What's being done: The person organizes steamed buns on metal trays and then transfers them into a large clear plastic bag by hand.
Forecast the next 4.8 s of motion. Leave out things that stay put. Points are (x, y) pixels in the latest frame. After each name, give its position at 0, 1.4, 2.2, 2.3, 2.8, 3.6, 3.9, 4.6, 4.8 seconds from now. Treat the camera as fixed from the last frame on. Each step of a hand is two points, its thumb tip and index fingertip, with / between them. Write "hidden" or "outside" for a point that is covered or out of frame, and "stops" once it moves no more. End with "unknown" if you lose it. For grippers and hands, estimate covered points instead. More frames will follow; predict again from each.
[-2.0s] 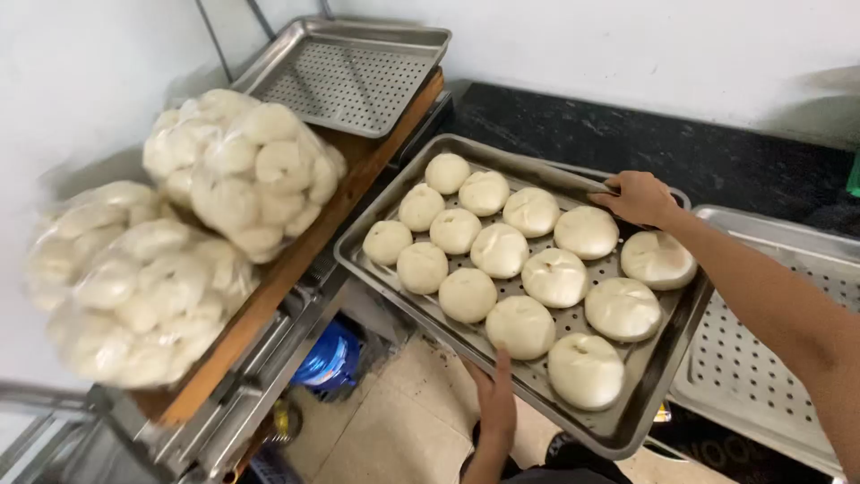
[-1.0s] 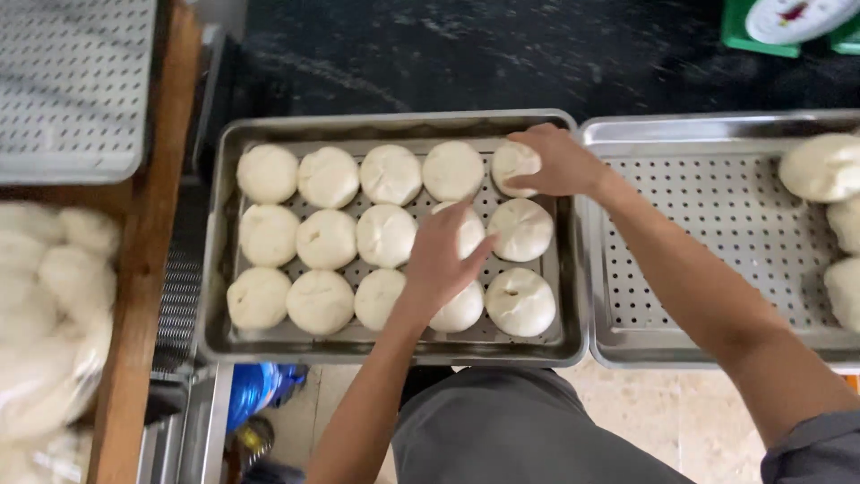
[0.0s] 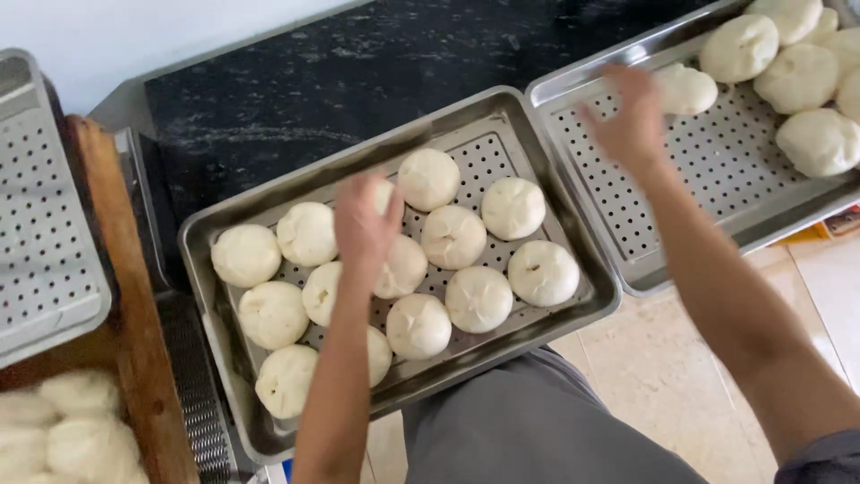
white steamed bun: (429, 179) (427, 185) (526, 148) (572, 144) (660, 123) (772, 96) stops
white steamed bun: (376, 199) (365, 221) (452, 189) (472, 176) (619, 135) (728, 99) stops
white steamed bun: (453, 237) (453, 237) (453, 237) (453, 237) (453, 237) (449, 226) (458, 229) (503, 198) (497, 213)
white steamed bun: (399, 266) (399, 266) (399, 266) (399, 266) (399, 266) (406, 255) (406, 260) (413, 221) (482, 175)
left hand: (401, 198)/(389, 181) (362, 200)/(368, 185) (416, 152)/(469, 155) (429, 144)/(476, 142) (489, 140)/(478, 125) (429, 273)/(395, 227) (423, 276)/(408, 231) (362, 205)/(419, 187) (437, 183)/(460, 160)
right hand: (583, 112)/(608, 75) (448, 162)/(432, 179) (562, 133)/(509, 152) (612, 135)/(552, 121) (681, 139)/(626, 116) (445, 236)/(456, 182) (457, 235)/(445, 191) (543, 189)/(482, 168) (523, 228)/(498, 191)

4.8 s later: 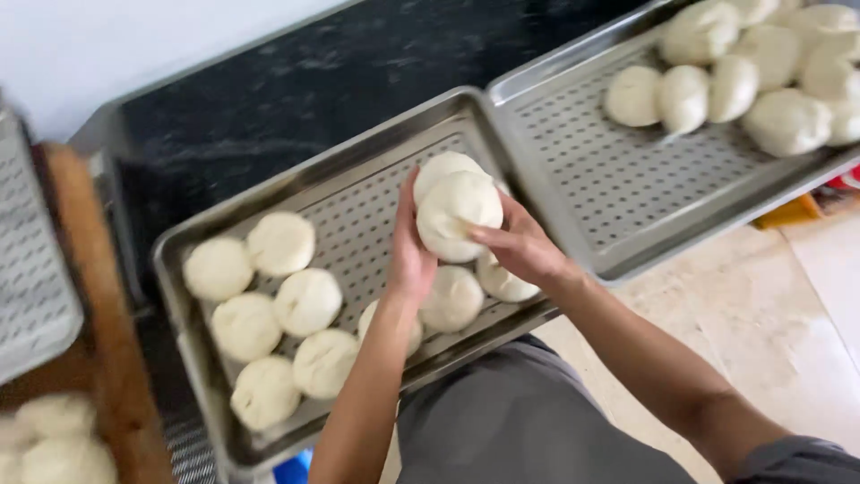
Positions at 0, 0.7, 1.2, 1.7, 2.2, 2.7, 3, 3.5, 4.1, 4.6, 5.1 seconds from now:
white steamed bun: (460, 215) (718, 156) stops
white steamed bun: (443, 177) (665, 134) (665, 134) (665, 134) (665, 134) (665, 134) (665, 134) hidden hidden hidden hidden
white steamed bun: (505, 278) (505, 278) (506, 254) (531, 260) (630, 169) (626, 160) (598, 190) stops
white steamed bun: (450, 298) (450, 298) (457, 280) (462, 261) (572, 194) (550, 184) (576, 141) (537, 129) stops
white steamed bun: (387, 327) (387, 310) (385, 308) (429, 300) (520, 213) hidden hidden hidden hidden hidden hidden
white steamed bun: (218, 268) (218, 268) (218, 268) (218, 268) (218, 268) (218, 268) (218, 268) (210, 265) (218, 257) (209, 293) (204, 278)
white steamed bun: (281, 243) (281, 243) (281, 243) (281, 243) (281, 243) (281, 243) (281, 243) (281, 243) (260, 246) (251, 281) (284, 247)
left hand: (396, 188)/(423, 163) (473, 318)/(439, 256) (461, 319)/(431, 265) (465, 314)/(442, 254) (567, 243)/(533, 172) (540, 129)/(548, 126) (562, 93)/(560, 78) (245, 273)/(171, 255) (245, 276)/(207, 233) (211, 293)/(234, 254) (177, 267)/(219, 250)
right hand: (484, 229)/(462, 192) (531, 237)/(530, 194) (507, 290)/(487, 241) (553, 268)/(510, 212) (612, 173)/(601, 142) (667, 150)/(635, 139) (652, 120)/(701, 87) (297, 270)/(277, 217) (272, 275)/(246, 225) (249, 305)/(228, 255) (288, 217)/(273, 226)

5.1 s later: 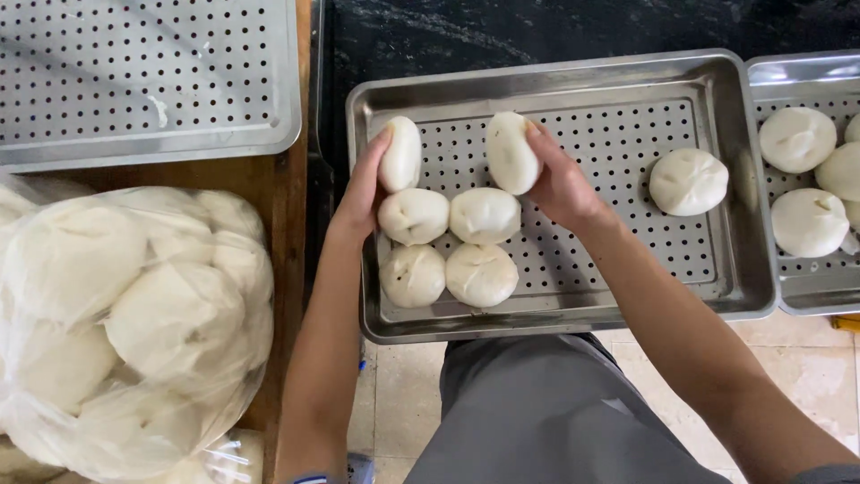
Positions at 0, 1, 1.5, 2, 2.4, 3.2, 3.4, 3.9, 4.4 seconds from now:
white steamed bun: (688, 181) (688, 181) (688, 181) (688, 181) (688, 181) (688, 181) (688, 181) (688, 181) (691, 200)
white steamed bun: (399, 153) (453, 109) (811, 120) (852, 186) outside hidden hidden hidden hidden
white steamed bun: (512, 152) (535, 120) outside outside stops
white steamed bun: (414, 215) (449, 181) (758, 194) (831, 131) (843, 90) outside outside outside outside
white steamed bun: (485, 215) (535, 189) (829, 229) outside outside stops
white steamed bun: (413, 274) (413, 274) (413, 274) (413, 274) (413, 274) (420, 260) (420, 255) (474, 231) (859, 197)
white steamed bun: (481, 274) (481, 274) (481, 274) (481, 274) (481, 274) (481, 264) (462, 257) (541, 239) outside
left hand: (382, 131)/(406, 133) (413, 140)/(439, 129) (799, 141)/(776, 121) outside/(835, 80) (830, 79)/(822, 54) (447, 301)/(425, 232) (438, 286)/(422, 228) (473, 259)/(490, 187) (725, 203)/(708, 160)
right hand: (538, 123)/(493, 128) (578, 147)/(529, 134) outside outside outside (516, 295)/(504, 232) (473, 298)/(450, 240) (566, 280)/(560, 177) outside

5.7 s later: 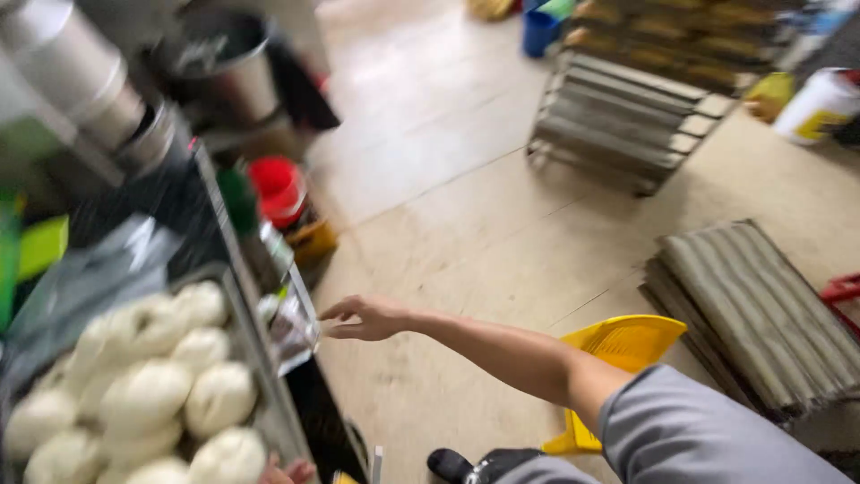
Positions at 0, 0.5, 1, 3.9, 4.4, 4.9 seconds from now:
left hand: (277, 440)/(312, 450) (361, 295)/(372, 288) (438, 155)/(441, 163) outside unknown
right hand: (330, 334)/(318, 316) (505, 160)/(499, 152) (706, 3)/(683, 14) unknown

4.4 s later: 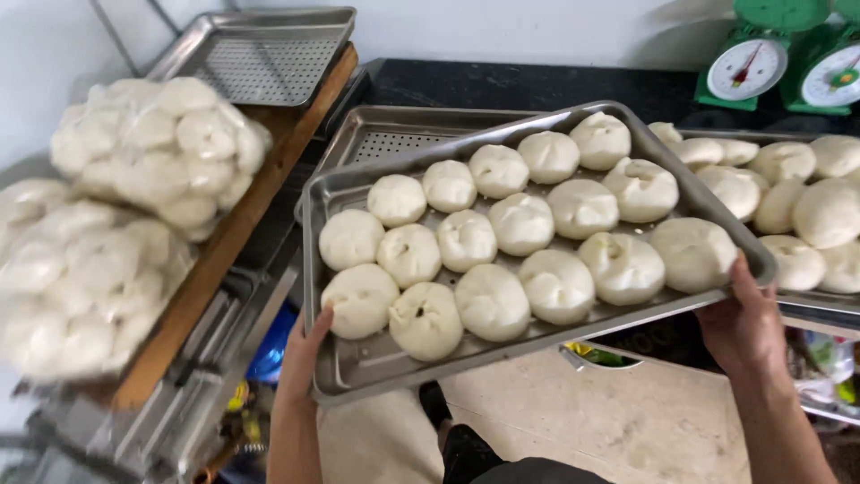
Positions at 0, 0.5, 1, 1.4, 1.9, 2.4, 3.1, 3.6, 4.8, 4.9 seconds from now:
perforated steel tray: (524, 249) (442, 176) (444, 154) stops
white steamed bun: (601, 140) (601, 140) (601, 140) (547, 157) (538, 167) (532, 134) (534, 108) (599, 112) stops
white steamed bun: (548, 156) (548, 156) (548, 156) (548, 156) (512, 168) (504, 144) (486, 122) (505, 131) (562, 103) (635, 102)
white steamed bun: (499, 171) (499, 171) (499, 171) (499, 171) (499, 171) (499, 171) (485, 162) (475, 155) (466, 133) (467, 140)
left hand: (328, 308)/(332, 297) (315, 169)/(311, 174) (394, 166)/(397, 153) (491, 143)/(489, 112) (506, 163)/(513, 122) (500, 140)/(504, 100) (490, 134)/(490, 90) (471, 152)/(477, 113) (464, 142)/(466, 106) (466, 149)/(467, 114)
right hand: (736, 258)/(731, 233) (576, 228)/(588, 227) (539, 179)/(553, 170) (529, 148)/(545, 107) (530, 170)/(530, 130) (518, 139)/(520, 97) (517, 126)/(552, 85) (543, 137)/(552, 106) (545, 117)/(580, 91) (609, 120)/(652, 91)

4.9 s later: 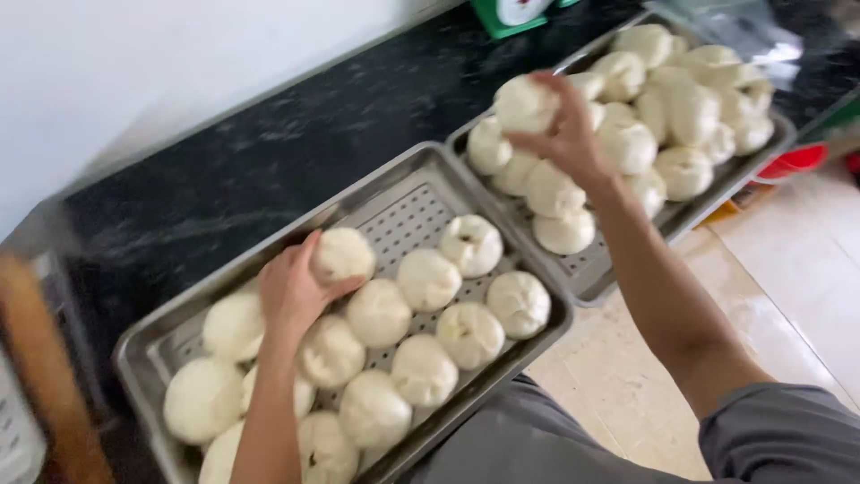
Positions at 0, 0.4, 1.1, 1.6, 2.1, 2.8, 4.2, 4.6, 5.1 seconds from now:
white steamed bun: (525, 105) (621, 69) hidden hidden hidden hidden hidden hidden hidden
white steamed bun: (343, 257) (346, 255) (320, 254) (432, 173) (523, 174) (529, 163) stops
white steamed bun: hidden (299, 285) (284, 283) (282, 277) (385, 236) (437, 254) (631, 195) stops
white steamed bun: (235, 325) (240, 321) (248, 312) (264, 314) (354, 268) (381, 283) hidden hidden hidden
left hand: (363, 281)/(319, 231) (320, 300)/(269, 250) (298, 322)/(243, 274) (306, 321)/(250, 270) (392, 290)/(351, 235) (418, 317)/(376, 240) (509, 261)/(498, 246) (468, 303)/(416, 239) (463, 290)/(419, 241)
right hand: (509, 142)/(536, 82) (598, 97)/(622, 58) (334, 296)/(294, 232) (421, 221)/(432, 150) (507, 215)/(494, 163) (435, 310)/(411, 220) (648, 212)/(683, 173) (492, 267)/(464, 204) (490, 271)/(452, 221)

